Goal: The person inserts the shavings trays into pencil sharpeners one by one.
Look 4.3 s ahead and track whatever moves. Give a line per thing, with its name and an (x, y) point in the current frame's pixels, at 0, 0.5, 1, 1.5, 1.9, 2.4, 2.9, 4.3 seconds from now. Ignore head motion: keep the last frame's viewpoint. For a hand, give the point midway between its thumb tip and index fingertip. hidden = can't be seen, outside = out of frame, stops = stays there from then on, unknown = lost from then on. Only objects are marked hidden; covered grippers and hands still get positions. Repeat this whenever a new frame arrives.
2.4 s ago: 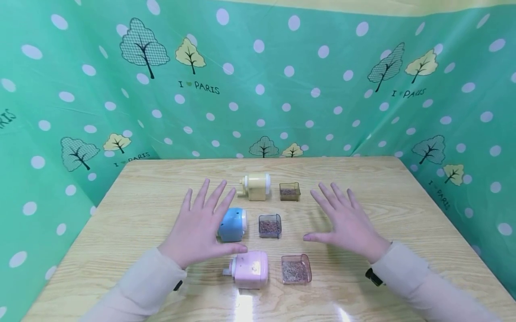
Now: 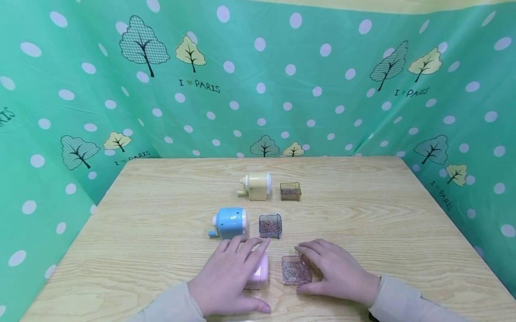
translucent pink shavings tray: (296, 270) (296, 270) (296, 270) (296, 269) (294, 268) (288, 269) (282, 270) (277, 273)
right hand: (294, 270) (293, 271) (295, 274) (295, 274) (293, 273) (287, 273) (283, 273) (274, 277)

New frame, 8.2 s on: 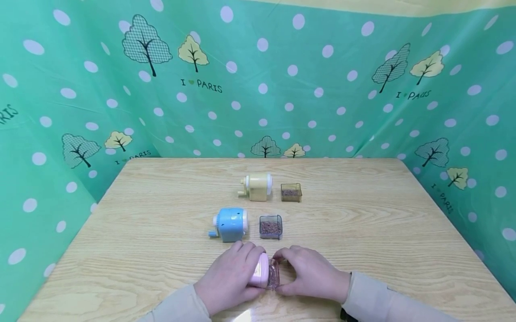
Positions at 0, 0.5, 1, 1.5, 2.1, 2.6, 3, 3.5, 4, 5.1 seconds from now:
left hand: (261, 275) (262, 275) (262, 276) (262, 276) (262, 278) (263, 277) (264, 275) (263, 272) (258, 251) (248, 216)
right hand: (272, 278) (271, 277) (268, 278) (264, 278) (261, 280) (261, 278) (260, 279) (264, 271) (269, 250) (275, 228)

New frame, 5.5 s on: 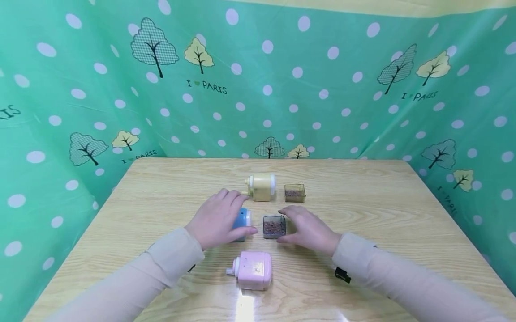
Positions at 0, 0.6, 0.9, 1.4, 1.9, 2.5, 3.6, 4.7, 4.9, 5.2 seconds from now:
translucent gray shavings tray: (274, 226) (275, 227) (274, 227) (274, 227) (274, 227) (273, 227) (265, 228) (259, 228) stops
left hand: (248, 214) (245, 215) (247, 218) (246, 220) (244, 226) stops
right hand: (276, 227) (277, 229) (277, 229) (277, 229) (277, 230) (275, 230) (267, 231) (259, 230) stops

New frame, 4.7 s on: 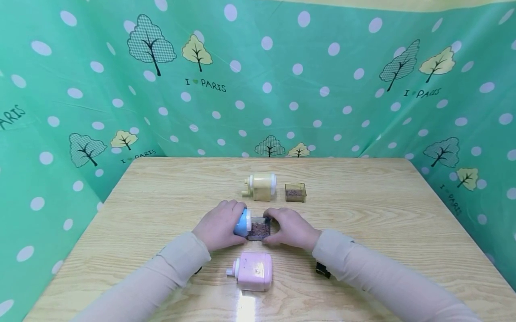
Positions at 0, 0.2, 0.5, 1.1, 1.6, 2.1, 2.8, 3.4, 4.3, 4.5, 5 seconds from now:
right hand: (259, 230) (259, 230) (257, 231) (255, 230) (253, 229) (256, 230) (256, 230) (253, 231) (248, 231) stops

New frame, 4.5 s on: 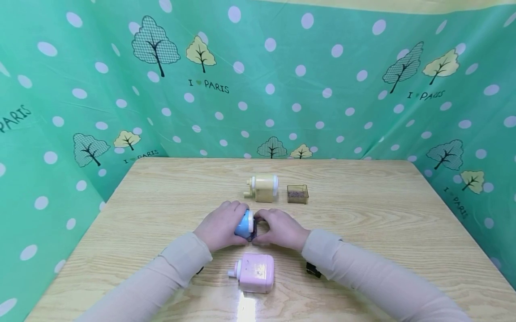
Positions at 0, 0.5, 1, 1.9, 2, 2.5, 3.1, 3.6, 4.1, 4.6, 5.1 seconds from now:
left hand: (245, 230) (245, 230) (246, 230) (246, 231) (246, 231) (246, 231) (248, 223) (257, 211) (260, 199) (263, 190) (266, 186)
right hand: (249, 232) (247, 232) (247, 231) (245, 232) (245, 233) (245, 232) (252, 222) (264, 210) (280, 196) (295, 190) (300, 192)

